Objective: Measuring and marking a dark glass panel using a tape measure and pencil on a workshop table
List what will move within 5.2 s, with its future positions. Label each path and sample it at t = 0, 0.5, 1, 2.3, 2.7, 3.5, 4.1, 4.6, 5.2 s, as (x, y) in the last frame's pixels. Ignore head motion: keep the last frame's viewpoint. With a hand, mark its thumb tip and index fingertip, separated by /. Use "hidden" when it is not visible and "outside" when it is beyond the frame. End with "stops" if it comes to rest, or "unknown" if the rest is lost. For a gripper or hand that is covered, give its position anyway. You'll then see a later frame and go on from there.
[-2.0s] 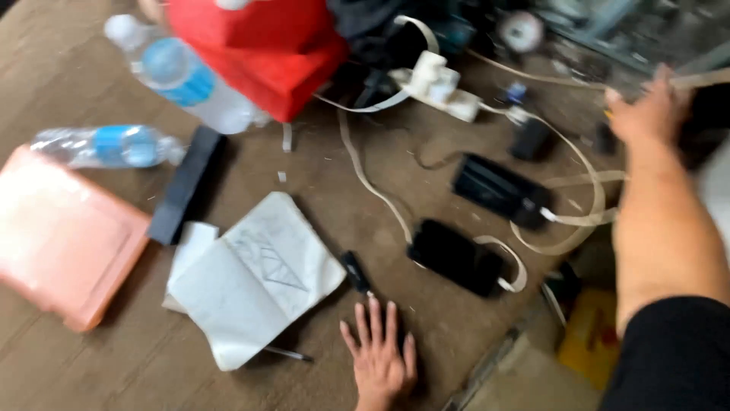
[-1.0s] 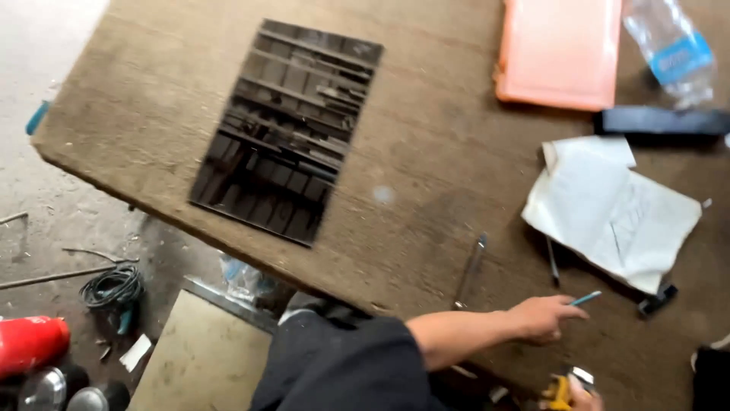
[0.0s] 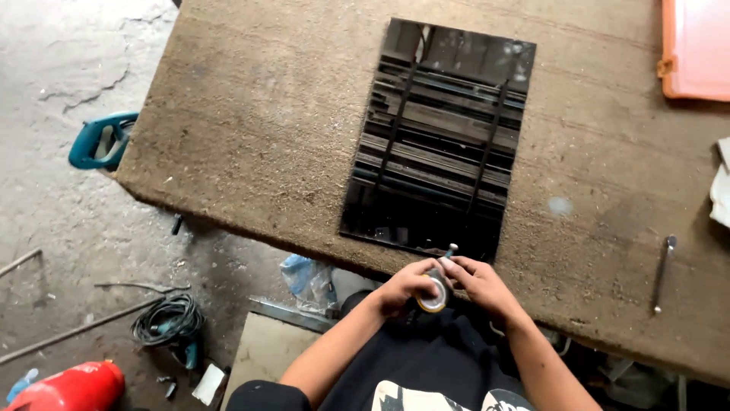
yellow tape measure: (432, 293) (442, 260) (444, 191) (440, 61) stops
teal pencil-style glass cutter: (449, 253) (466, 246) (532, 236) (506, 247) (536, 234) (584, 154) (583, 178) (549, 92) (530, 107)
left hand: (438, 294)/(445, 280) (448, 284)/(449, 249) (444, 200)/(430, 194) (426, 60)/(420, 63) (419, 57)/(420, 64) stops
right hand: (440, 261)/(436, 261) (447, 258)/(452, 251) (524, 210)/(523, 211) (512, 254)/(518, 243) (527, 234)/(532, 234) (570, 154)/(574, 151) (545, 148)/(547, 145) (513, 73)/(517, 69) (515, 88)/(517, 86)

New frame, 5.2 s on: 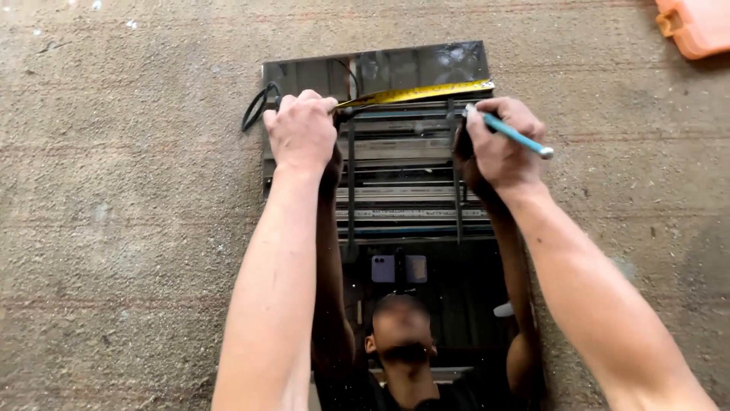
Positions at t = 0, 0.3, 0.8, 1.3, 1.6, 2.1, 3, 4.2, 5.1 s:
teal pencil-style glass cutter: (510, 132) (502, 136) (509, 65) (491, 63) (488, 63) (488, 61) (487, 62) (485, 62) (459, 71)
left hand: (322, 110)/(335, 113) (337, 109)/(338, 107) (328, 103)/(330, 116) stops
right hand: (476, 111)/(479, 107) (479, 111)/(481, 106) (449, 69)/(445, 66) (437, 76)/(432, 77) (435, 78)/(430, 81) (435, 78)/(429, 82) (437, 79)/(430, 81) (436, 79)/(430, 82) (428, 83)/(426, 83)

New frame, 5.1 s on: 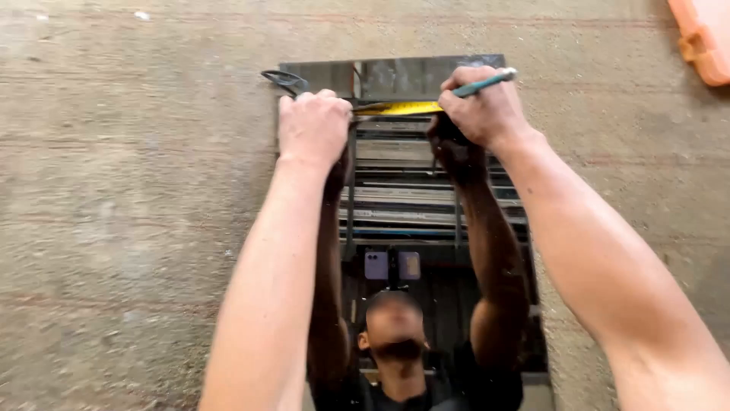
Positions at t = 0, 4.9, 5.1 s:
yellow tape measure: (367, 110) (359, 382) (354, 382)
teal pencil-style glass cutter: (479, 86) (574, 352) outside
left hand: (343, 112)/(344, 123) (363, 389)/(347, 357) (359, 389)/(342, 373)
right hand: (446, 96)/(444, 95) (564, 340)/(582, 314) (583, 371)/(595, 352)

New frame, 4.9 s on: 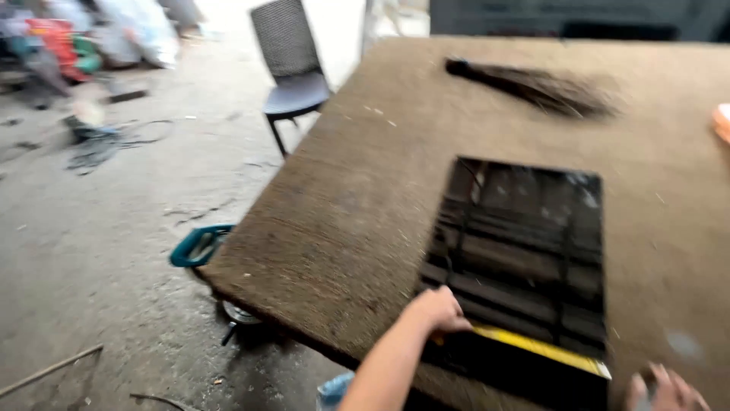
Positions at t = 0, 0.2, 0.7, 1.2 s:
yellow tape measure: (470, 331) (466, 331) (443, 341) (441, 346)
teal pencil-style glass cutter: (647, 394) outside outside outside
left hand: (475, 328)/(463, 320) (471, 331)/(457, 328) (479, 336)/(459, 334) (475, 341)/(459, 338)
right hand: (638, 381)/(656, 363) (646, 387)/(658, 373) (652, 388)/(666, 373) (649, 389)/(664, 375)

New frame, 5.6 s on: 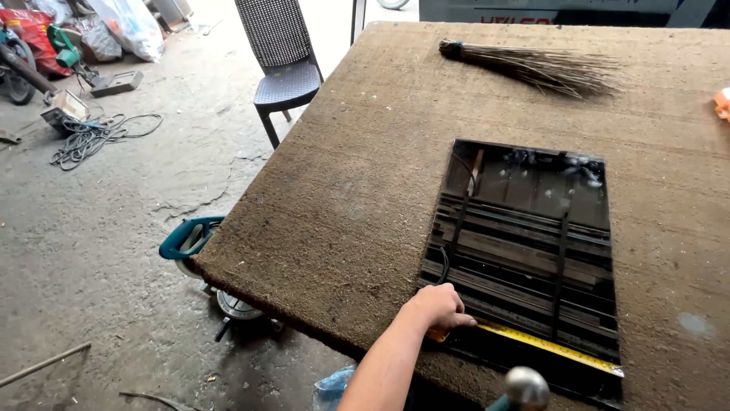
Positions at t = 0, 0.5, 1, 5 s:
yellow tape measure: (440, 332) (443, 333) (444, 336) (496, 328)
left hand: (476, 320)/(460, 323) (477, 319)/(460, 323) (478, 328)/(460, 326) (441, 312)/(463, 315)

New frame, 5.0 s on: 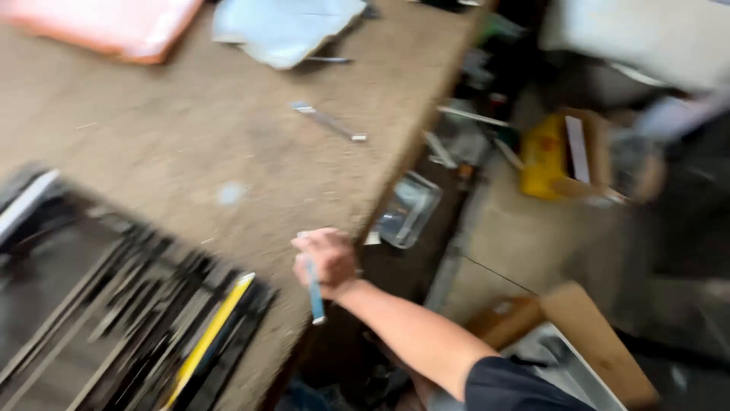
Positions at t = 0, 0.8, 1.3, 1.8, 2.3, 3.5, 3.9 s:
yellow tape measure: (208, 340) outside outside outside stops
teal pencil-style glass cutter: (314, 285) (334, 237) (288, 259) (237, 297) (238, 300) (237, 294) (236, 293)
left hand: outside/(177, 384) (170, 403)/outside (169, 402)/outside (170, 403)/outside stops
right hand: (297, 257)/(293, 244) (318, 233)/(314, 219) (240, 278)/(242, 269) (202, 329)/(198, 325) stops

